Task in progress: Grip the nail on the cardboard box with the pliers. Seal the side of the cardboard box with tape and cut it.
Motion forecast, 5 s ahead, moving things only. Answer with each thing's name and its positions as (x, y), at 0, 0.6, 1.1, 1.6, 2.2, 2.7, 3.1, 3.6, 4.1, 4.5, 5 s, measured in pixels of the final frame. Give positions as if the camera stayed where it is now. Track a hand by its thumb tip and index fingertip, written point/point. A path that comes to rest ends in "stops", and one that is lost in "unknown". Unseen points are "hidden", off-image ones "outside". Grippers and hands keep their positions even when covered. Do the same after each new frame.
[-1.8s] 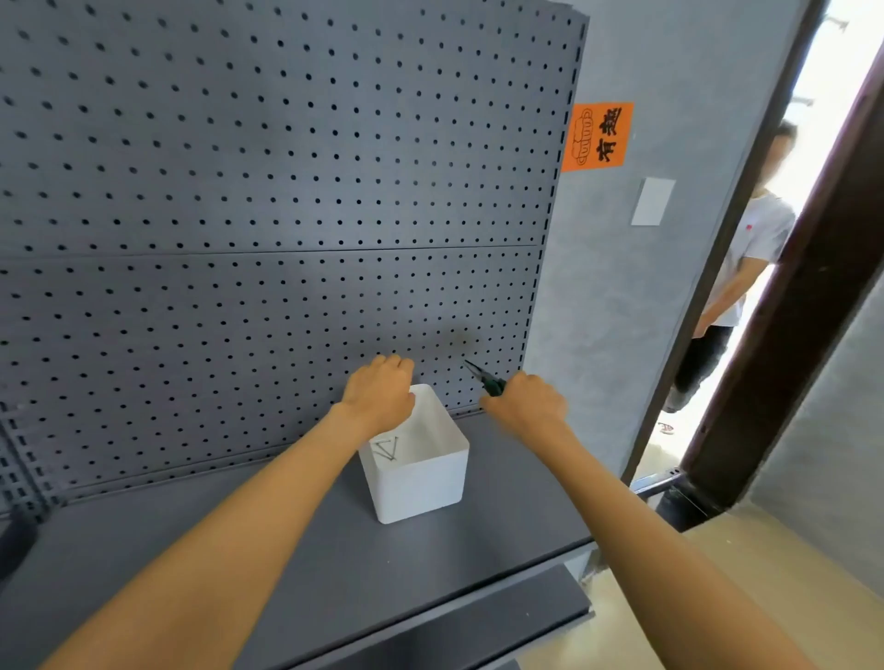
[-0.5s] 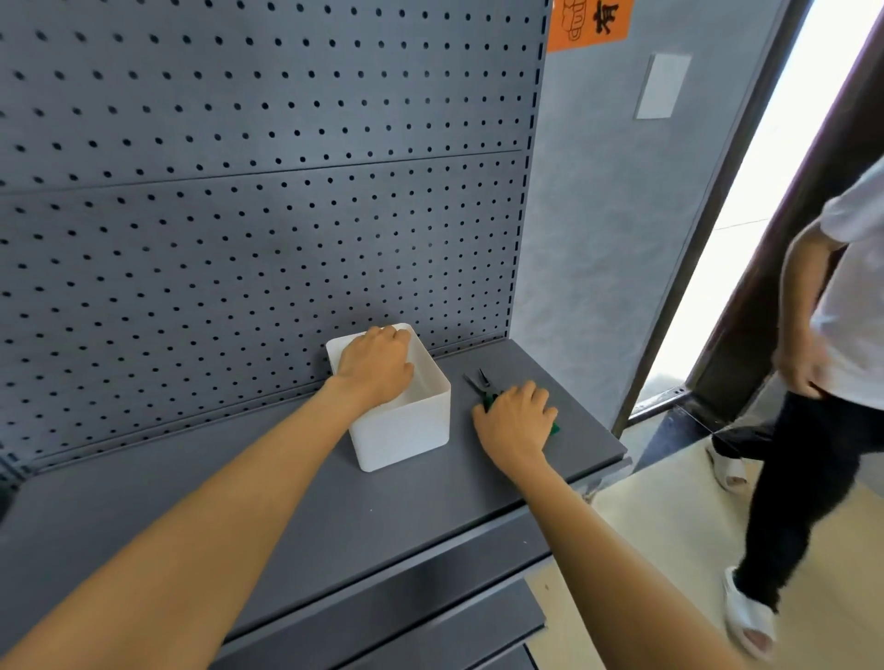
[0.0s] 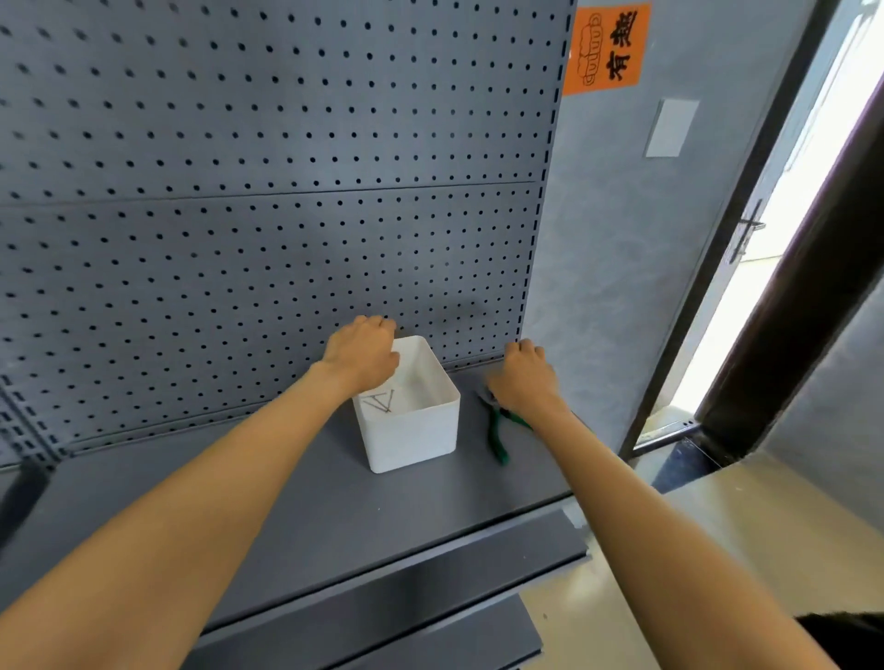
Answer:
left hand: (394, 346)/(388, 325) (193, 351)/(180, 329) outside unknown
right hand: (494, 370)/(510, 353) (344, 321)/(337, 289) outside outside unknown

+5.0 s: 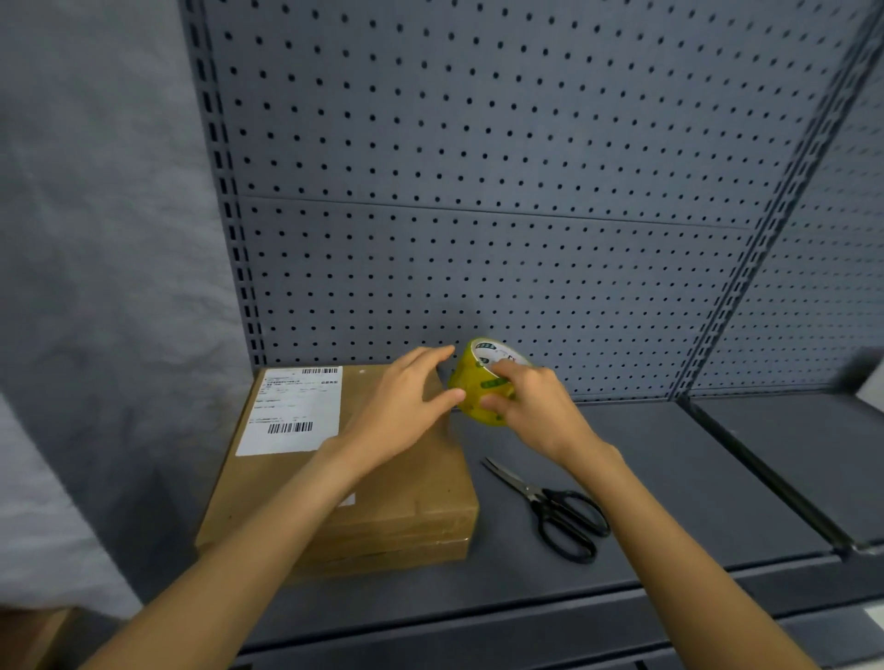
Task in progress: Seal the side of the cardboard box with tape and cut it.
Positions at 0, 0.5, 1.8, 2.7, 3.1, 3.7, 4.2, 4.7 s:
yellow roll of packing tape: (488, 381) (464, 372) (447, 390) (462, 386) (466, 392) stops
left hand: (462, 384)/(453, 340) (443, 380)/(439, 341) (449, 414)/(431, 344) (466, 418)/(457, 336) (470, 423)/(462, 341) stops
right hand: (483, 394)/(487, 371) (454, 386)/(458, 356) (445, 402)/(447, 397) (468, 373)/(478, 379) (490, 409)/(509, 397) (491, 395)/(496, 394) (487, 389)/(487, 393) (489, 388)/(486, 392)

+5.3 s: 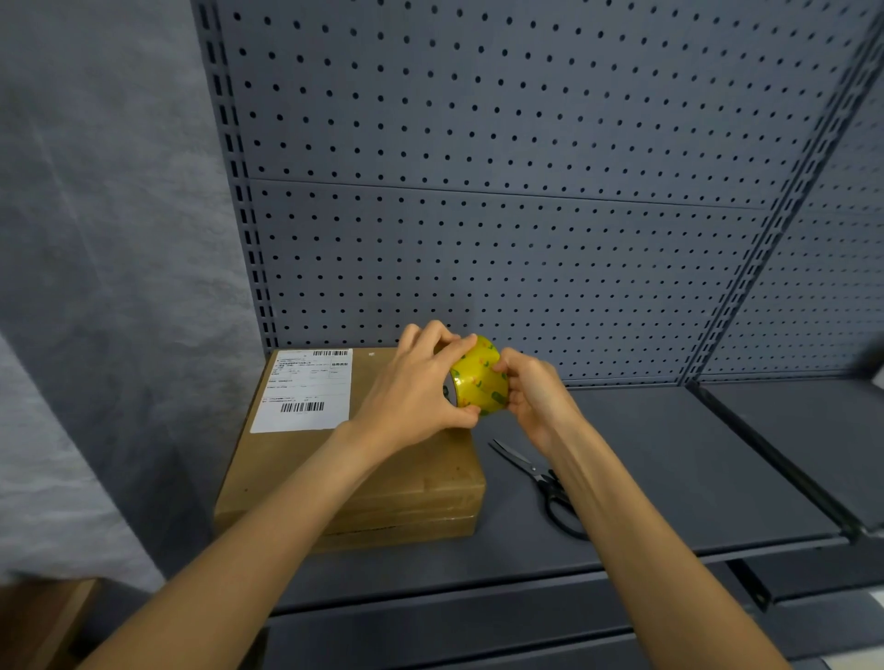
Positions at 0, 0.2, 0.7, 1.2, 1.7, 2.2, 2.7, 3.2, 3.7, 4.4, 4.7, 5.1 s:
yellow roll of packing tape: (478, 376) (478, 376) (480, 375) (483, 378) (484, 377) (481, 377) (482, 378) (451, 371) (440, 371) (448, 375) (459, 361) (467, 359)
left hand: (481, 406)/(476, 327) (483, 407)/(476, 328) (483, 406)/(477, 327) (485, 410)/(479, 329) (486, 408)/(480, 327) (486, 410)/(479, 328) (485, 408)/(479, 328) (445, 360)/(450, 322) (425, 362)/(422, 351) (420, 346)/(421, 359) (439, 346)/(436, 343) (446, 339)/(449, 347)
right hand: (489, 370)/(488, 371) (491, 374)/(494, 373) (483, 366)/(475, 367) (482, 367)/(484, 367) (476, 358)/(481, 360) (486, 381)/(491, 374) (476, 367)/(479, 367) (459, 376)/(454, 369) (441, 381)/(443, 378) (445, 374)/(446, 374) (456, 361)/(456, 363) (467, 360)/(468, 361)

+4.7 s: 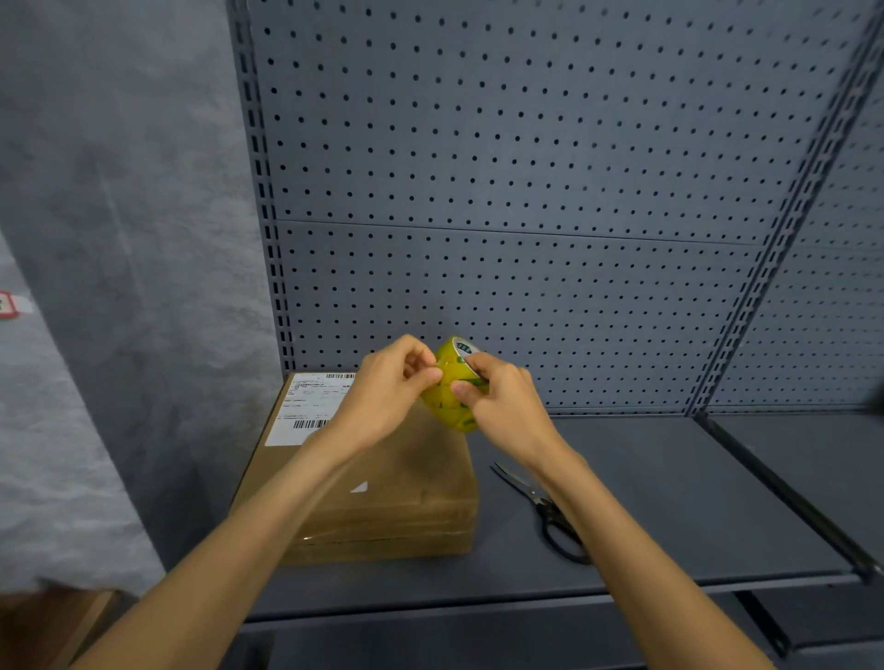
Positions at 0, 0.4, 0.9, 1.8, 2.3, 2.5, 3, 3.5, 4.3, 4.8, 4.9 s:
yellow roll of packing tape: (456, 383) (464, 380) (466, 381) (439, 384) (378, 410) (351, 422) (343, 445) (326, 491) (268, 581) stops
left hand: (438, 369)/(435, 365) (445, 362)/(447, 369) (441, 361)/(439, 371) (402, 356)/(400, 362) (315, 377)/(311, 383) (281, 398)/(277, 406) (247, 413)/(239, 420) (252, 405)/(254, 411) (276, 464)/(275, 461) (286, 465)/(287, 458) (285, 465)/(288, 458)
right hand: (453, 382)/(454, 384) (464, 381)/(464, 382) (465, 370)/(464, 360) (404, 355)/(449, 371) (362, 339)/(379, 384) (320, 370)/(349, 404) (288, 403)/(334, 419) (280, 430)/(303, 456) (237, 517)/(249, 553) (249, 514)/(236, 533) (247, 514)/(234, 533)

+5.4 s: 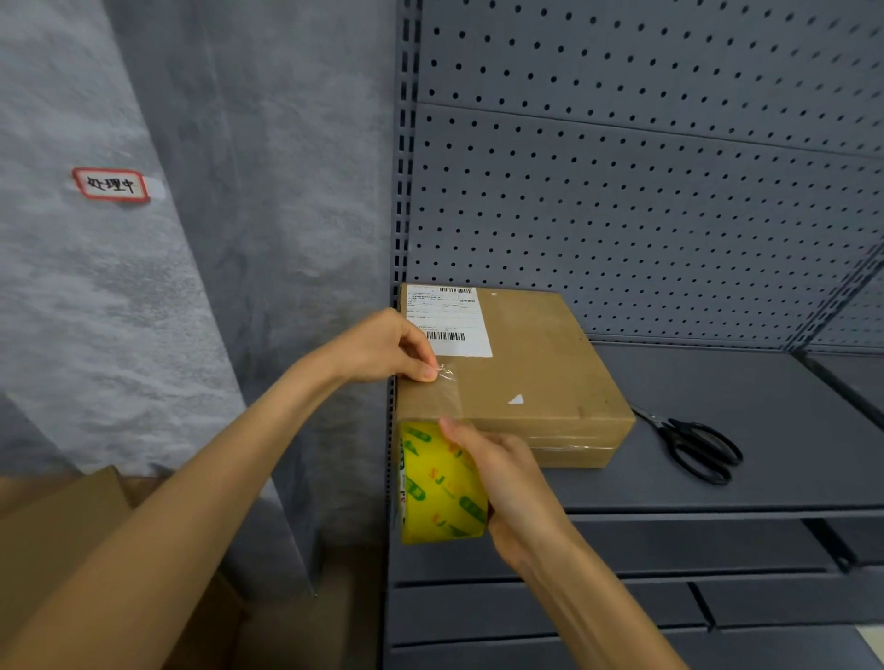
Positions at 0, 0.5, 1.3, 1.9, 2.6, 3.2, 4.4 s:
yellow roll of packing tape: (442, 481) (439, 485) (466, 495) (466, 503) (467, 562) stops
left hand: (437, 376)/(442, 371) (442, 384)/(443, 376) (447, 370)/(449, 360) (483, 360)/(479, 329) (483, 361)/(480, 329) (414, 380)/(420, 370) (477, 523)/(466, 533)
right hand: (432, 419)/(418, 439) (431, 428)/(417, 454) (455, 441)/(441, 459) (454, 477)/(440, 496) (451, 497)/(442, 527) (458, 511)/(444, 532) (622, 416)/(663, 461)

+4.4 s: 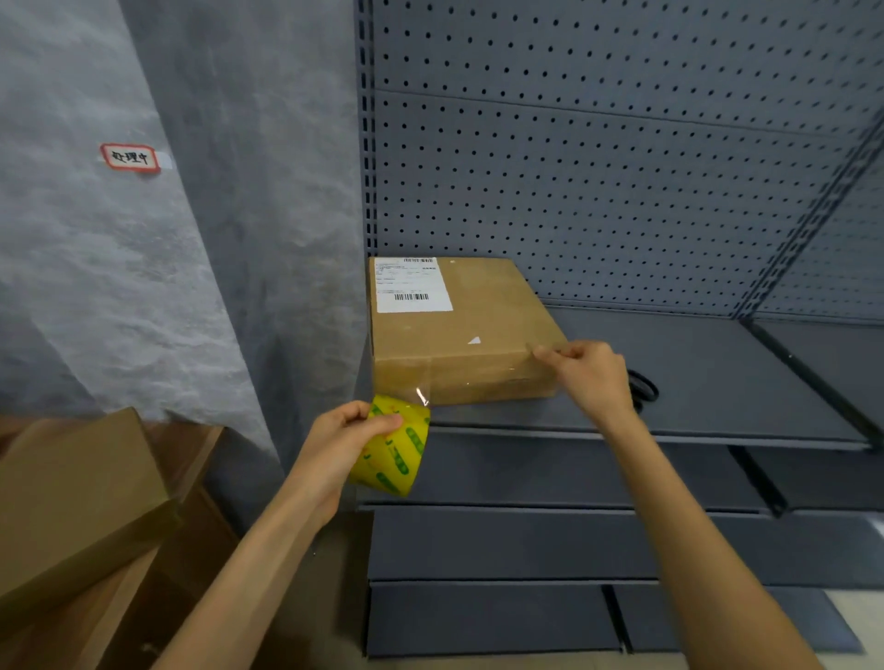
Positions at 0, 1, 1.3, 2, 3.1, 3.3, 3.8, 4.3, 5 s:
yellow roll of packing tape: (391, 446) (414, 444) (405, 438) (395, 444) (405, 464) (404, 466) (404, 469) (403, 470) (394, 474)
black-handled scissors: (639, 388) (605, 369) (578, 331) (438, 369) (516, 405) (516, 403) (488, 399) (479, 395) (476, 398)
left hand: (403, 415)/(394, 424) (416, 416)/(418, 418) (406, 409)/(408, 412) (390, 418)/(394, 415) (402, 444)/(406, 442) (403, 449)/(407, 446) (405, 428)/(389, 409) (403, 425)/(390, 417) (402, 427)/(390, 416)
right hand: (534, 344)/(564, 378) (611, 378)/(635, 392) (567, 339)/(591, 357) (425, 380)/(459, 394) (520, 431)/(533, 420) (520, 426)/(533, 413) (492, 423)/(507, 407) stops

